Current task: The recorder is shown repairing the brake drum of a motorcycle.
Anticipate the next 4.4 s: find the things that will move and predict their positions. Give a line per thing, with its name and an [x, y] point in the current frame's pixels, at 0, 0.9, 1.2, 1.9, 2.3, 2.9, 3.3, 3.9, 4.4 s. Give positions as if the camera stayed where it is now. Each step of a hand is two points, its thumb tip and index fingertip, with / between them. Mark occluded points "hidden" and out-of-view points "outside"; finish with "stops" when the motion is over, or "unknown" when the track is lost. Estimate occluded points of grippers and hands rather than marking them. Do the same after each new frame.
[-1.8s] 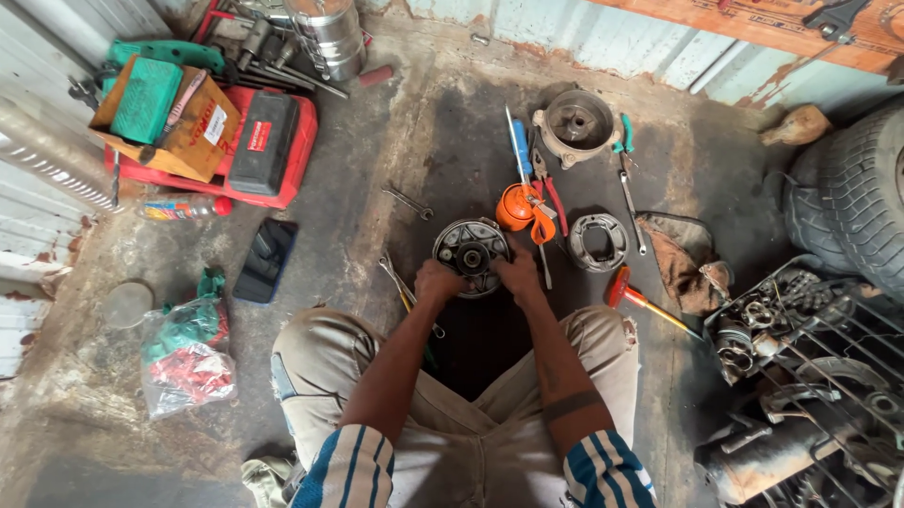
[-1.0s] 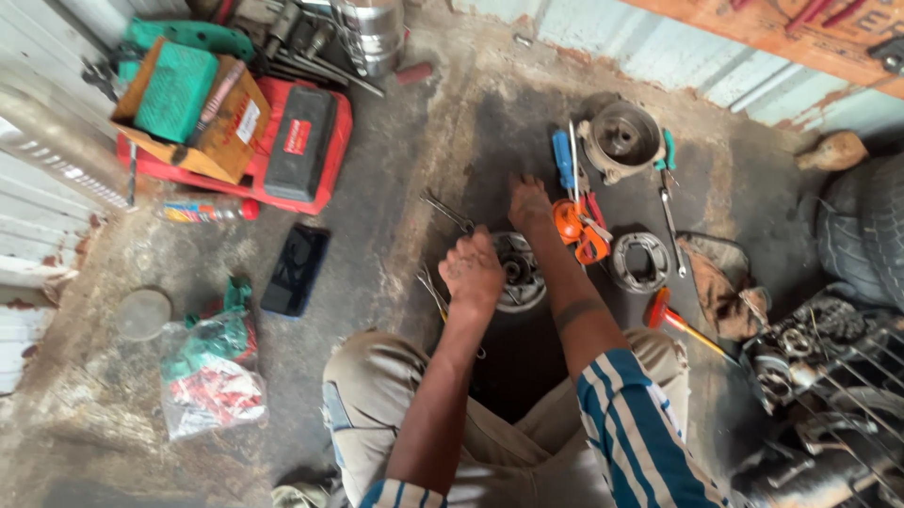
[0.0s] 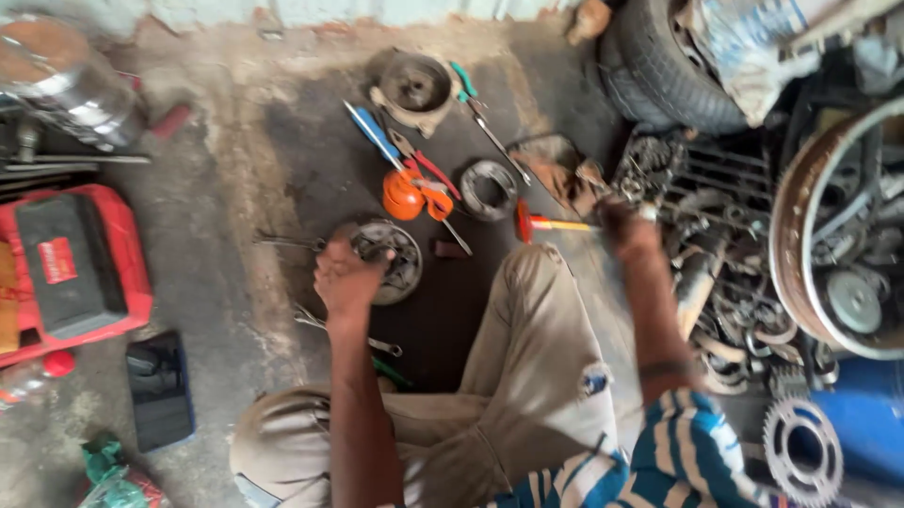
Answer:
round metal brake backing plate with lever: [383, 261] [365, 272] [366, 275] [365, 277] [364, 274] [340, 265] [338, 219] [445, 231] [457, 223]
ring-shaped brake shoe pair: [487, 189] [487, 189] [473, 201] [420, 269] [431, 256] [428, 261] [412, 294] stops
left hand: [392, 255]/[353, 228] [366, 282]/[320, 259] [366, 275]/[321, 255] [369, 285]/[325, 282] [355, 269]/[312, 267] [352, 251]/[308, 248] [383, 254]/[363, 227] [464, 265]/[466, 233] [452, 276]/[419, 242]
right hand: [617, 202]/[611, 198] [451, 208]/[469, 182] [449, 220]/[480, 190] [436, 233]/[424, 230] [419, 254]/[426, 253] [414, 264]/[427, 259] [406, 310]/[401, 282] [491, 201]/[445, 194] [495, 211]/[455, 190]

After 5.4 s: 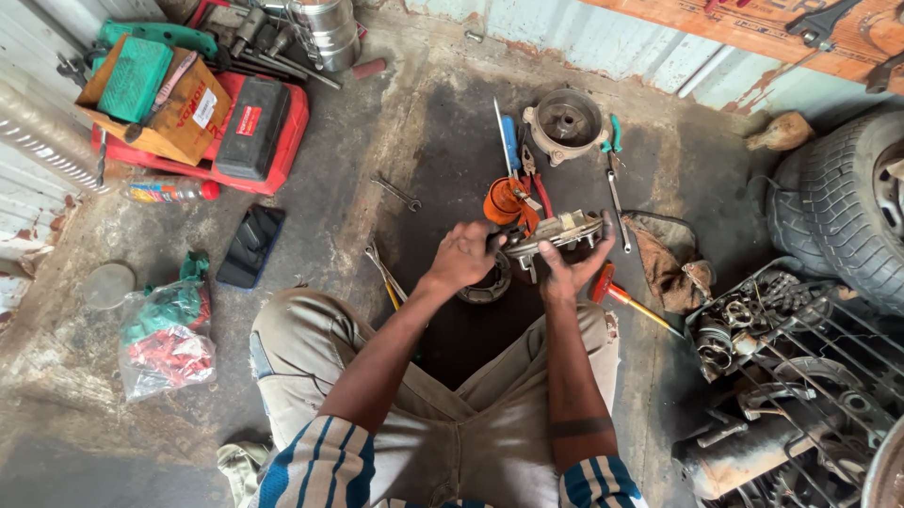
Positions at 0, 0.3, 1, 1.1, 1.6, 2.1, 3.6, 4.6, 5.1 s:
round metal brake backing plate with lever: [554, 237] [546, 238] [493, 227] [485, 228] [472, 221] [462, 231] [416, 241] [416, 239] [423, 236]
left hand: [501, 243]/[496, 236] [493, 242]/[485, 235] [477, 209]/[433, 147] [486, 238]/[421, 142] [498, 260]/[412, 145] [495, 244]/[456, 145] [462, 289]/[438, 257] [438, 264]/[386, 236] [435, 257]/[391, 247]
right hand: [542, 243]/[605, 214] [530, 241]/[592, 211] [500, 249]/[531, 226] [501, 251]/[535, 233] [492, 263]/[505, 251] [456, 265]/[482, 245] [489, 286]/[512, 271] [443, 280]/[453, 204] [445, 274]/[465, 212]

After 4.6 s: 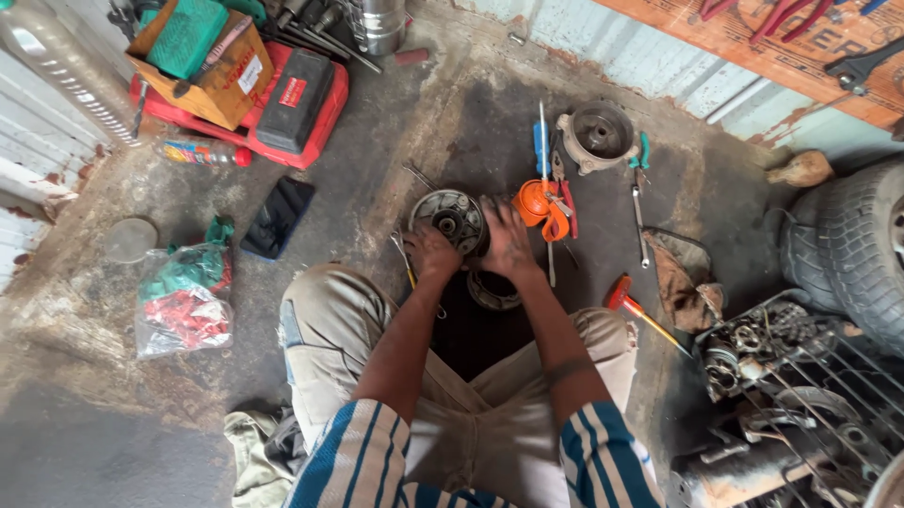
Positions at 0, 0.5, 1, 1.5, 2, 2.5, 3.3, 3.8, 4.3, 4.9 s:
round metal brake backing plate with lever: [448, 224] [454, 222] [451, 225] [464, 222] [482, 194] [477, 189] [492, 200] [511, 222] [499, 215] [458, 201]
left hand: [461, 253]/[413, 219] [458, 245]/[417, 231] [449, 244]/[418, 233] [423, 205]/[410, 230] [451, 161]/[458, 176] [432, 166]/[433, 188] [449, 171]/[476, 177] [473, 173]/[487, 188] [460, 177]/[487, 189] [465, 212]/[480, 214]
right hand: [467, 267]/[487, 194] [469, 262]/[494, 204] [468, 262]/[498, 197] [476, 265]/[503, 208] [492, 246]/[539, 183] [486, 251]/[546, 180] [554, 222]/[611, 162] [581, 206]/[558, 229] [558, 208]/[526, 208] [443, 246]/[474, 219]

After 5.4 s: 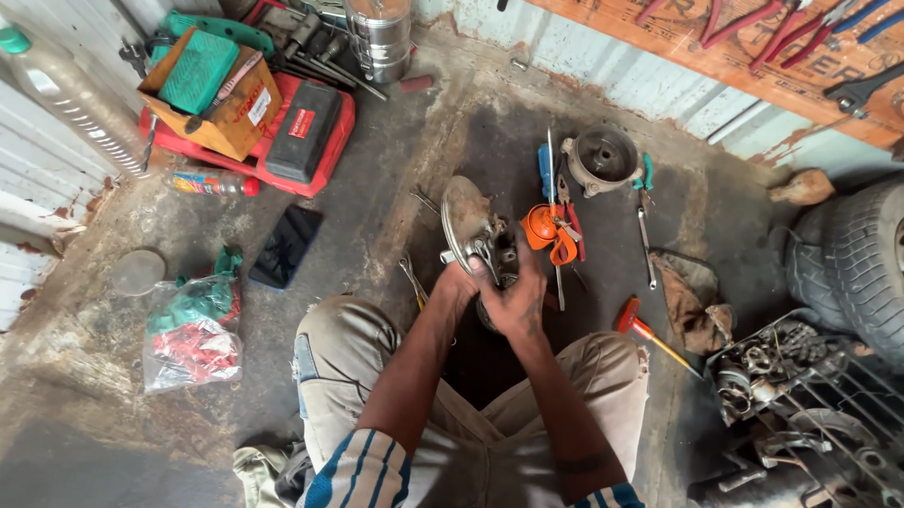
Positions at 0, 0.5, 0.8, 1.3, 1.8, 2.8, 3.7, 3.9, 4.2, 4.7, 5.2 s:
round metal brake backing plate with lever: [470, 229] [487, 226] [485, 221] [483, 223] [452, 242] [465, 248] [461, 261] [476, 265] stops
ring-shaped brake shoe pair: [501, 303] [501, 303] [501, 303] [501, 303] [501, 303] [501, 303] [534, 305] [539, 284] [543, 276] [536, 294] [539, 271]
left hand: [487, 218]/[501, 220] [459, 204]/[477, 206] [456, 200]/[448, 201] [457, 203]/[431, 214] [429, 231]/[404, 249] [452, 252]/[437, 277] [446, 276]/[436, 270] [476, 287]/[452, 272] [500, 231]/[498, 242] [532, 254]/[528, 251] [518, 234]/[513, 234]
right hand: [473, 262]/[517, 224] [521, 247]/[501, 254] [561, 232]/[528, 241] [555, 229]/[539, 244] [508, 234]/[498, 243] [507, 248]/[505, 235] [536, 300]/[553, 279] [550, 286]/[560, 270] [555, 282]/[565, 262] [544, 270]/[535, 263] [586, 253]/[559, 247]

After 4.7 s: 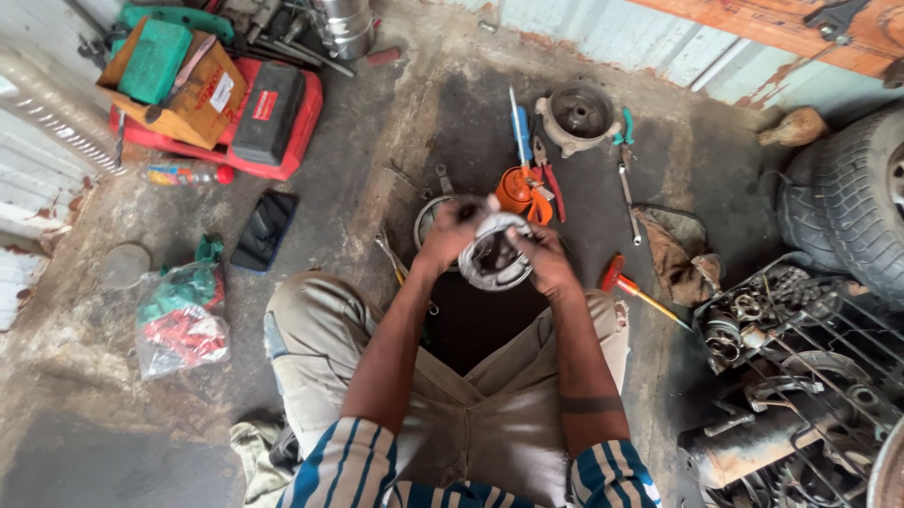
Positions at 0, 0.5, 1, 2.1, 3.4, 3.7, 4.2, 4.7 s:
ring-shaped brake shoe pair: [497, 253] [496, 229] [497, 237] [448, 214] stops
left hand: [495, 215]/[495, 214] [479, 196]/[478, 197] [481, 198]/[491, 208] [453, 203]/[447, 196] [443, 215]/[430, 212] [450, 216]/[434, 211] [453, 206]/[448, 195] [451, 206]/[446, 202]
right hand: [511, 231]/[504, 226] [548, 211]/[523, 207] [532, 212]/[518, 209] [463, 191]/[463, 203] [444, 209]/[460, 201] [453, 211]/[474, 207] [472, 203]/[474, 198] [465, 204]/[463, 202]

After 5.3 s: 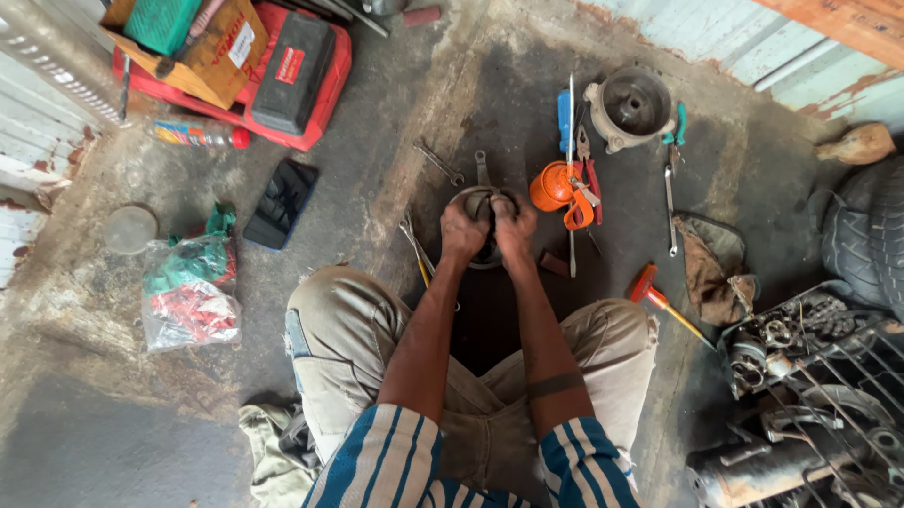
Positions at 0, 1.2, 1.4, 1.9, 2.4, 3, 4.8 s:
red-handled pliers: [589, 172] [589, 172] [589, 172] [589, 172] [589, 172] [589, 172] [656, 220]
left hand: [487, 204]/[479, 191] [475, 200]/[464, 191] [477, 199]/[467, 191] [472, 201]/[464, 189] [458, 196]/[446, 195] [453, 186]/[443, 198] unknown
right hand: [498, 201]/[496, 191] [485, 197]/[492, 189] [492, 198]/[495, 189] [500, 203]/[511, 195] [522, 220]/[530, 222] [597, 195]/[611, 194] [612, 233]/[625, 223]

